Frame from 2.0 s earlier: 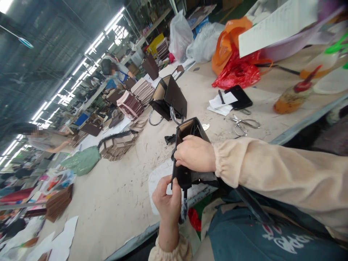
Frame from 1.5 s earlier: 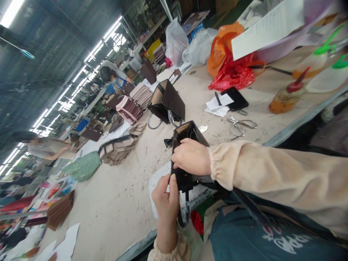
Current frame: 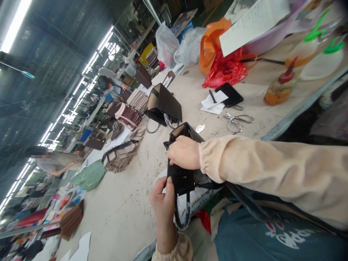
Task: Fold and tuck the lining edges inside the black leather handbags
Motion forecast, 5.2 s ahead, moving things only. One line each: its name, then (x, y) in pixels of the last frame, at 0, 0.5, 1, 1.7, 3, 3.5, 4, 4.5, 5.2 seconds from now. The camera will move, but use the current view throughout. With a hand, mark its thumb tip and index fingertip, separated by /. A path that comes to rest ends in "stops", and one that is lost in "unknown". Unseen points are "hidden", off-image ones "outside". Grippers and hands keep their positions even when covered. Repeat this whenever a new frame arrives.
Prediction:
left hand: (171, 179)/(173, 182) (170, 169)/(172, 173) (168, 168)/(169, 174) (169, 168)/(170, 178) (166, 158)/(167, 167) (167, 158)/(168, 167) (169, 158)/(169, 167) (170, 150)/(168, 160) (171, 150)/(167, 161)
right hand: (171, 163)/(175, 160) (171, 163)/(175, 160) (170, 156)/(175, 153) (170, 154)/(168, 149) (171, 146)/(169, 141) (171, 145)/(169, 142) (171, 144)/(170, 143) (172, 144)/(173, 142) (174, 136)/(174, 137)

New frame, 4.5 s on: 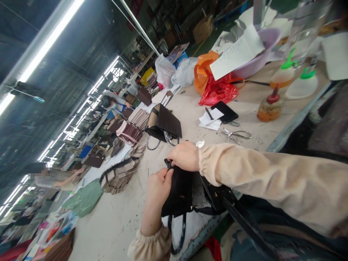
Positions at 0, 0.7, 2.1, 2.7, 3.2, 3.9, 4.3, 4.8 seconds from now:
left hand: (171, 171)/(169, 182) (172, 171)/(169, 183) (171, 158)/(171, 167) (170, 156)/(169, 162) (166, 155)/(169, 157) (160, 189)/(156, 191) (160, 198)/(158, 198) (172, 199)/(171, 199)
right hand: (173, 165)/(174, 162) (175, 156)/(175, 157) (180, 154)/(170, 147) (237, 149)/(232, 148) (238, 154)/(232, 152) (238, 155)/(232, 152) (242, 158)/(236, 156) (264, 233)/(240, 199)

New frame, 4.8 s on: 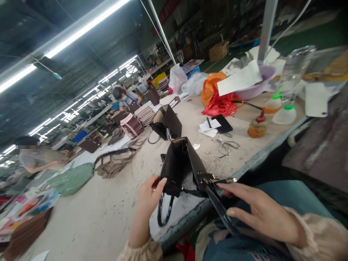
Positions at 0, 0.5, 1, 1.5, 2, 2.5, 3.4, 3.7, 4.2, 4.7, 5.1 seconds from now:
black leather handbag: (184, 169) (184, 169) (187, 168) (194, 188) (194, 189) (191, 185) (186, 180) (186, 182) (184, 181) stops
left hand: (165, 179)/(163, 181) (167, 163)/(165, 172) (165, 174)/(164, 187) (200, 214)/(207, 231) (178, 178)/(170, 174) (170, 177)/(170, 183) (177, 181)/(170, 186) (173, 172)/(167, 180) (172, 174)/(167, 175) (180, 166)/(177, 170) (177, 163)/(177, 169)
right hand: (231, 211)/(220, 186) (206, 196)/(202, 171) (218, 159)/(205, 148) (214, 161)/(200, 160) (215, 163)/(202, 158) (213, 158)/(207, 160) (208, 158)/(202, 159) (206, 162)/(193, 151) (189, 161)/(187, 157) (190, 164)/(188, 159) (190, 167)/(185, 155)

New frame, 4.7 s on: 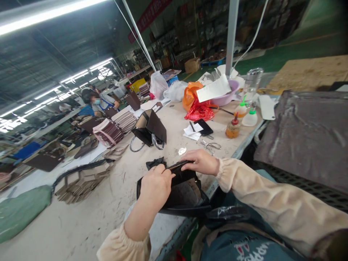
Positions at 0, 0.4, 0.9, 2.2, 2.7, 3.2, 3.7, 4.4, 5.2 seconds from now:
left hand: (172, 174)/(168, 178) (168, 170)/(169, 177) (166, 168)/(166, 175) (168, 167)/(166, 175) (168, 168)/(167, 174) (166, 167)/(166, 171) (166, 166)/(165, 171) (165, 164)/(165, 169) (162, 156)/(161, 165)
right hand: (182, 169)/(179, 165) (182, 172)/(175, 160) (179, 165)/(177, 164) (175, 166)/(180, 165) (176, 163)/(182, 166) (177, 164)/(180, 166) (178, 166)/(183, 166) (183, 171)/(176, 155) (177, 158)/(180, 156)

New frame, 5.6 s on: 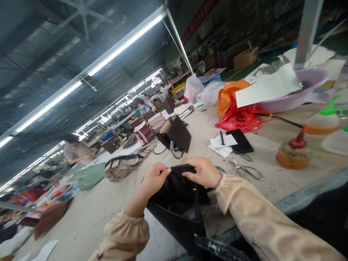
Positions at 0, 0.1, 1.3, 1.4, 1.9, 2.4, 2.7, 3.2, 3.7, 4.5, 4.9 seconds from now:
black leather handbag: (177, 205) (176, 206) (171, 205) (169, 205) (170, 205) (170, 202) (170, 202) (170, 200) (169, 201) (169, 203) (168, 207)
left hand: (169, 169)/(168, 177) (169, 170)/(168, 177) (168, 176)/(164, 185) (167, 177)/(164, 185) (163, 180)/(161, 188) (164, 181)/(163, 190) (162, 175)/(160, 185) (163, 172)/(159, 181) (163, 173)/(160, 182) (163, 172)/(160, 180) (162, 175)/(159, 184)
right hand: (184, 174)/(185, 171) (184, 174)/(186, 172) (180, 174)/(188, 177) (179, 175)/(181, 172) (175, 171)/(178, 172) (176, 168)/(179, 169) (176, 168)/(178, 169) (176, 169)/(178, 169) (177, 168)/(179, 169) (176, 169)/(180, 169) (171, 173)/(176, 176)

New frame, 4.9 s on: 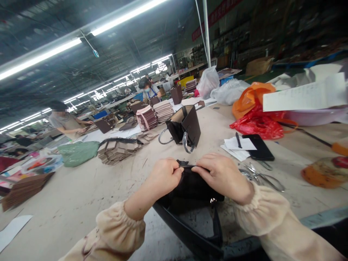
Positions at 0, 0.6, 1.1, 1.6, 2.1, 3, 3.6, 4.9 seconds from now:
black leather handbag: (189, 207) (189, 208) (186, 207) (186, 205) (187, 206) (187, 203) (188, 201) (189, 200)
left hand: (181, 168)/(177, 178) (181, 169)/(177, 178) (181, 178)/(176, 183) (172, 167)/(170, 175) (171, 168)/(169, 176) (171, 170)/(172, 178) (172, 165)/(175, 169) (173, 162)/(174, 168)
right hand: (194, 168)/(199, 172) (192, 170)/(193, 160) (190, 167)/(192, 172) (190, 166)/(192, 170) (190, 165)/(193, 168) (185, 172)/(193, 171) (188, 164)/(195, 170) (190, 170)/(190, 156)

